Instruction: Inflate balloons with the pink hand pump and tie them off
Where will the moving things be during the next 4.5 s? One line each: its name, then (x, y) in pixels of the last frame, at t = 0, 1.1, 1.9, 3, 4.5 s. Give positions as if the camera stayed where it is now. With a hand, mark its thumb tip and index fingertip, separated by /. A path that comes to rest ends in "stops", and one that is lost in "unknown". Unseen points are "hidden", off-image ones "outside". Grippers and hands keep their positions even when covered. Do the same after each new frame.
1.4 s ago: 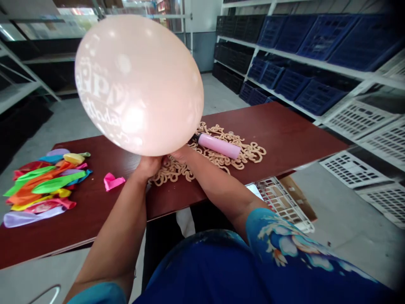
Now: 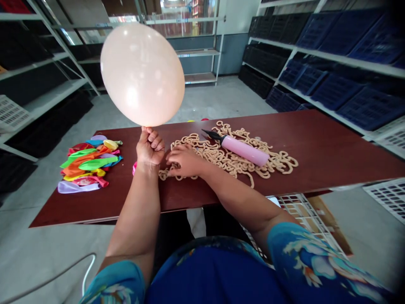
peach Happy Birthday balloon: (143, 74) (172, 104) (184, 103) (175, 114) (173, 104)
left hand: (146, 125)/(149, 132) (168, 128)/(172, 135) (184, 134)/(186, 139) (177, 135)/(180, 143) (172, 134)/(175, 144)
right hand: (169, 168)/(170, 166) (205, 104)/(198, 109) (190, 145)/(191, 146) (150, 80)/(155, 83) (180, 139)/(181, 141)

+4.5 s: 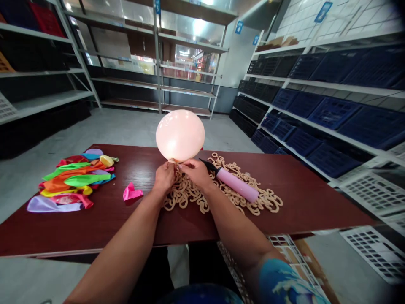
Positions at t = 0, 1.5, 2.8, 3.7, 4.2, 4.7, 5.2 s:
peach Happy Birthday balloon: (180, 135) (176, 142) (178, 141) (168, 145) (169, 147) (183, 137) (176, 128)
right hand: (181, 166)/(181, 167) (184, 164)/(185, 166) (181, 166)/(182, 164) (190, 159)/(192, 161) (192, 158)/(192, 160) (175, 174)/(177, 171) (176, 177)/(175, 174)

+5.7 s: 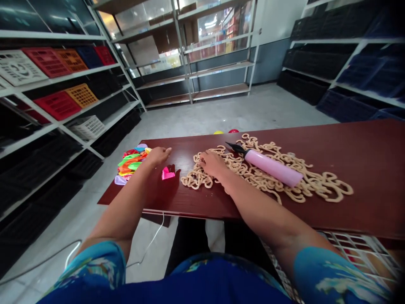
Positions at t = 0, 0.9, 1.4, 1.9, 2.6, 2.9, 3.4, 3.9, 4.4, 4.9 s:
bright pink balloon: (168, 174) (185, 157) (210, 151) (200, 150) (186, 150) (188, 150) (184, 149) (178, 148) (176, 147) (160, 152)
pink hand pump: (267, 165) (267, 165) (267, 165) (267, 165) (263, 161) (262, 161) (231, 166) (229, 168) (220, 162) (202, 153)
left hand: (171, 148)/(169, 157) (183, 152)/(183, 155) (197, 149)/(200, 147) (197, 142)/(208, 146) (186, 142)/(188, 144) (193, 144)/(191, 140) (190, 145)/(188, 141) (188, 143)/(184, 141) (188, 142)/(184, 140) (166, 139)/(168, 139)
right hand: (200, 162)/(201, 160) (191, 162)/(192, 161) (213, 149)/(210, 148) (201, 150)/(200, 153) (264, 168)/(274, 157) (265, 177)/(270, 162) (242, 180)/(240, 161) (239, 183)/(235, 165) (229, 175)/(227, 159) (214, 160)/(214, 146)

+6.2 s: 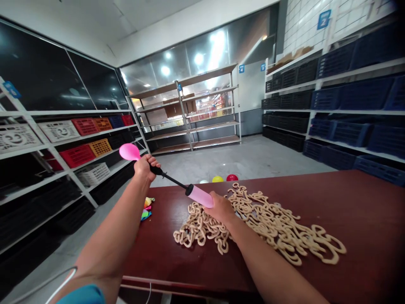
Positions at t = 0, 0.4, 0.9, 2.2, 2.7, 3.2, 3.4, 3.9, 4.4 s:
bright pink balloon: (130, 152) (159, 161) (114, 152) (107, 156) (147, 169) (107, 160) (121, 165) (136, 164) (118, 160)
left hand: (153, 157)/(146, 159) (179, 171)/(175, 172) (145, 161)/(139, 162) (141, 166)/(136, 167) (172, 180)/(169, 181) (143, 170)/(137, 171) (153, 172)/(148, 173) (166, 173)/(161, 175) (152, 169)/(147, 170)

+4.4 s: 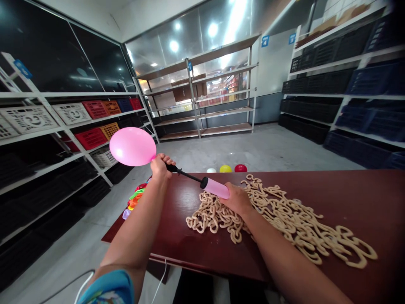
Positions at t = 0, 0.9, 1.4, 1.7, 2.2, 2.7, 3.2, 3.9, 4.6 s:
bright pink balloon: (133, 146) (117, 141) (156, 156) (144, 156) (133, 156) (141, 157) (128, 156) (114, 161) (153, 160)
left hand: (166, 157)/(162, 157) (155, 154)/(150, 155) (188, 168)/(184, 170) (178, 166)/(174, 168) (170, 164)/(165, 166) (175, 167)/(171, 169) (167, 166)/(163, 167) (157, 166)/(153, 167) (184, 173)/(181, 175)

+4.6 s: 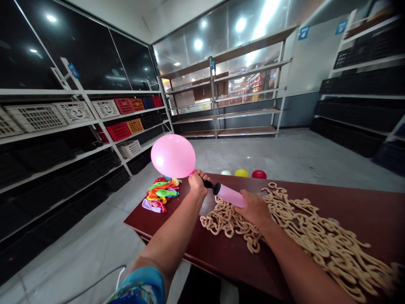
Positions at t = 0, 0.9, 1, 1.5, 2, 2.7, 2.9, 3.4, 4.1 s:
bright pink balloon: (173, 156) (166, 160) (172, 155) (136, 151) (168, 160) (148, 145) (163, 156) (151, 147) (166, 160)
left hand: (201, 172)/(198, 174) (199, 169)/(196, 171) (202, 170)/(199, 172) (175, 161)/(170, 162) (201, 171)/(198, 173) (181, 163)/(177, 164) (197, 169)/(193, 171) (185, 164)/(181, 165) (200, 175)/(197, 176)
right hand: (238, 203)/(240, 196) (237, 203)/(240, 197) (237, 203)/(240, 197) (238, 202)/(239, 195) (237, 204)/(239, 196) (238, 202)/(241, 198) (235, 204)/(238, 197) (237, 204)/(238, 196) (230, 206)/(237, 190)

